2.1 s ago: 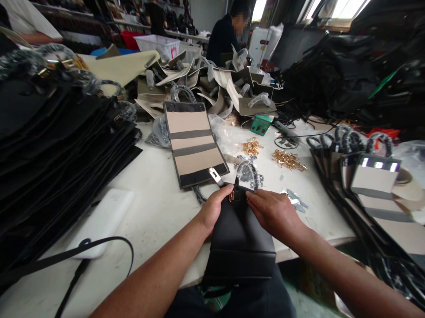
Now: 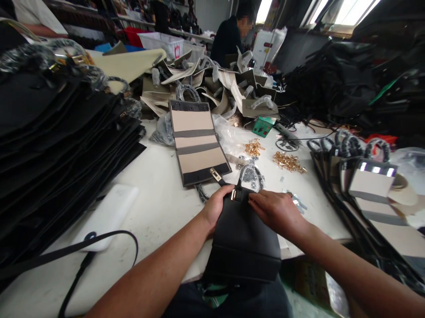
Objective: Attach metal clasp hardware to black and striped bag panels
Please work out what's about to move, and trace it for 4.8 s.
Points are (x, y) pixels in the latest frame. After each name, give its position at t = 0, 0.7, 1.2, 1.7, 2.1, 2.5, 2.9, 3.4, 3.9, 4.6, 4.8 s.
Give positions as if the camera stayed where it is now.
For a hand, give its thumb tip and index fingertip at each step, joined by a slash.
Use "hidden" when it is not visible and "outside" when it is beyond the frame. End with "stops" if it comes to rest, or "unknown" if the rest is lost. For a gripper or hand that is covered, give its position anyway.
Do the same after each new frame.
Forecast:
black and striped bag panel with handle: (244, 232) (245, 233) (253, 235) (249, 236) (247, 235) (248, 232) (248, 231) (249, 228) (250, 230) (251, 234) (255, 240)
small gold clasp piece: hidden (250, 201) (258, 196) (254, 196) (254, 198) (253, 197) (254, 197) (252, 197) (254, 194) hidden hidden
left hand: (235, 187)/(245, 190) (237, 190)/(249, 196) (241, 191)/(247, 196) (237, 189)/(247, 192) (236, 189)/(247, 193) (240, 191)/(250, 197) (240, 191)/(247, 196) (237, 189)/(246, 194) (244, 192)/(242, 197) (244, 193)/(248, 196) (255, 207)/(257, 201)
right hand: (253, 201)/(252, 202) (254, 203)/(252, 207) (263, 201)/(260, 204) (261, 201)/(257, 201) (259, 201)/(255, 203) (259, 200)/(254, 196) (259, 198)/(257, 196) (255, 198)/(251, 199) (258, 195)/(254, 193) (256, 196)/(252, 197) (267, 200)/(260, 196)

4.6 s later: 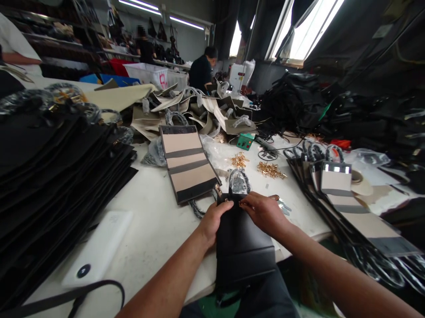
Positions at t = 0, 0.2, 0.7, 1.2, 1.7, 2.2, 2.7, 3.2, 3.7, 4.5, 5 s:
black and striped bag panel with handle: (244, 240) (248, 243) (331, 300) outside outside outside outside outside outside outside outside
left hand: (234, 202)/(238, 205) (244, 213)/(245, 208) outside/(320, 245) outside outside/(381, 299) outside/(371, 312) (274, 294)/(283, 240) outside/(259, 274) outside outside outside
right hand: (245, 205)/(242, 206) (253, 206)/(247, 204) outside/(312, 243) outside/(389, 304) outside outside/(341, 301) outside/(322, 307) outside/(281, 301) (267, 273)/(264, 252) outside outside

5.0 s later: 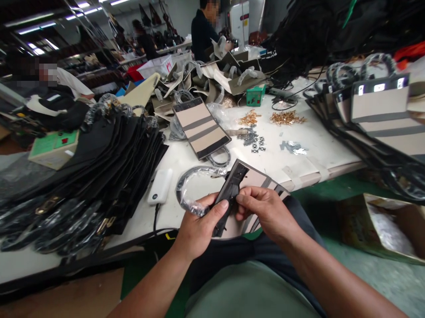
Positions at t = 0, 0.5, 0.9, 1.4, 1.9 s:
right hand: (236, 194)/(241, 207) (238, 197)/(236, 204) (234, 196)/(238, 207) (235, 199)/(238, 208) (238, 202)/(234, 200)

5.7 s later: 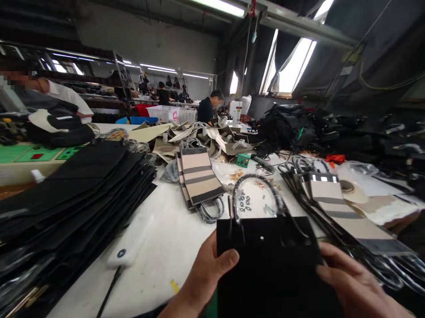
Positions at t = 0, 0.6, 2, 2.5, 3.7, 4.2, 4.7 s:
black bag panel with handle: (269, 269) (239, 227) (239, 231) (237, 245) (238, 236) stops
small gold clasp piece: hidden hidden (254, 171) (239, 210) (238, 219) stops
left hand: (238, 248)/(240, 225) (217, 202)/(209, 190) (224, 208)/(224, 202) (226, 217)/(226, 213) (229, 211)/(230, 213) (230, 212)/(229, 211) (232, 213)/(232, 212)
right hand: (319, 266)/(312, 241) (249, 186)/(249, 185) (254, 170)/(252, 171) (241, 210)/(239, 209) (235, 219)/(239, 224) (234, 221)/(237, 228) (235, 223)/(238, 219)

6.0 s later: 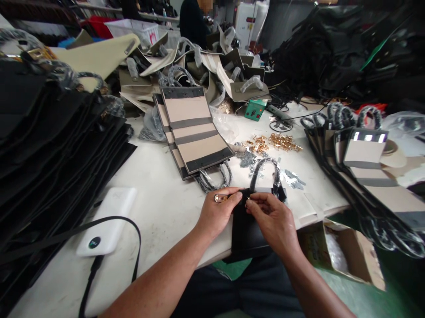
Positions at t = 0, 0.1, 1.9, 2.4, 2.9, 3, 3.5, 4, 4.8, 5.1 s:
black bag panel with handle: (251, 224) (250, 224) hidden hidden (246, 230) (253, 226) (255, 223) (249, 215) (239, 226) (239, 227)
small gold clasp piece: hidden hidden hidden hidden (271, 201) (278, 197) (277, 195) (276, 194) (267, 196) (272, 204)
left hand: (243, 193)/(244, 189) (244, 195)/(247, 190) (238, 195)/(234, 188) unknown

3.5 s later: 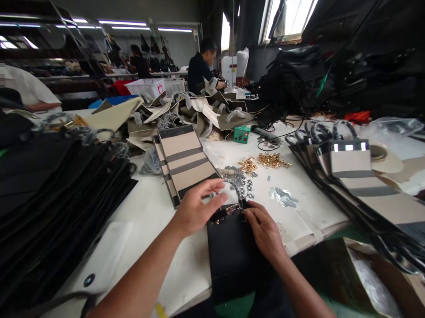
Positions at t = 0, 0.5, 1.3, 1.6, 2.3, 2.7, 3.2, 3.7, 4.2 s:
black bag panel with handle: (236, 249) (234, 242) (225, 255) stops
small gold clasp piece: (260, 218) (260, 216) (250, 219) (254, 228) (246, 221) (244, 223) (242, 222) hidden hidden
left hand: (227, 197)/(226, 183) (239, 207)/(245, 184) (239, 224)/(244, 209) (249, 223)/(239, 213) (240, 216)/(243, 212) (237, 217)/(244, 212) (237, 216)/(246, 209) (236, 216)/(245, 208) (233, 216)/(243, 210)
right hand: (248, 211)/(242, 214) (264, 209)/(255, 210) (257, 212)/(249, 213) (255, 230)/(257, 221) (247, 225)/(248, 224) (247, 227)/(245, 225) (245, 226)/(243, 223) (244, 224)/(241, 219) (243, 225)/(239, 220)

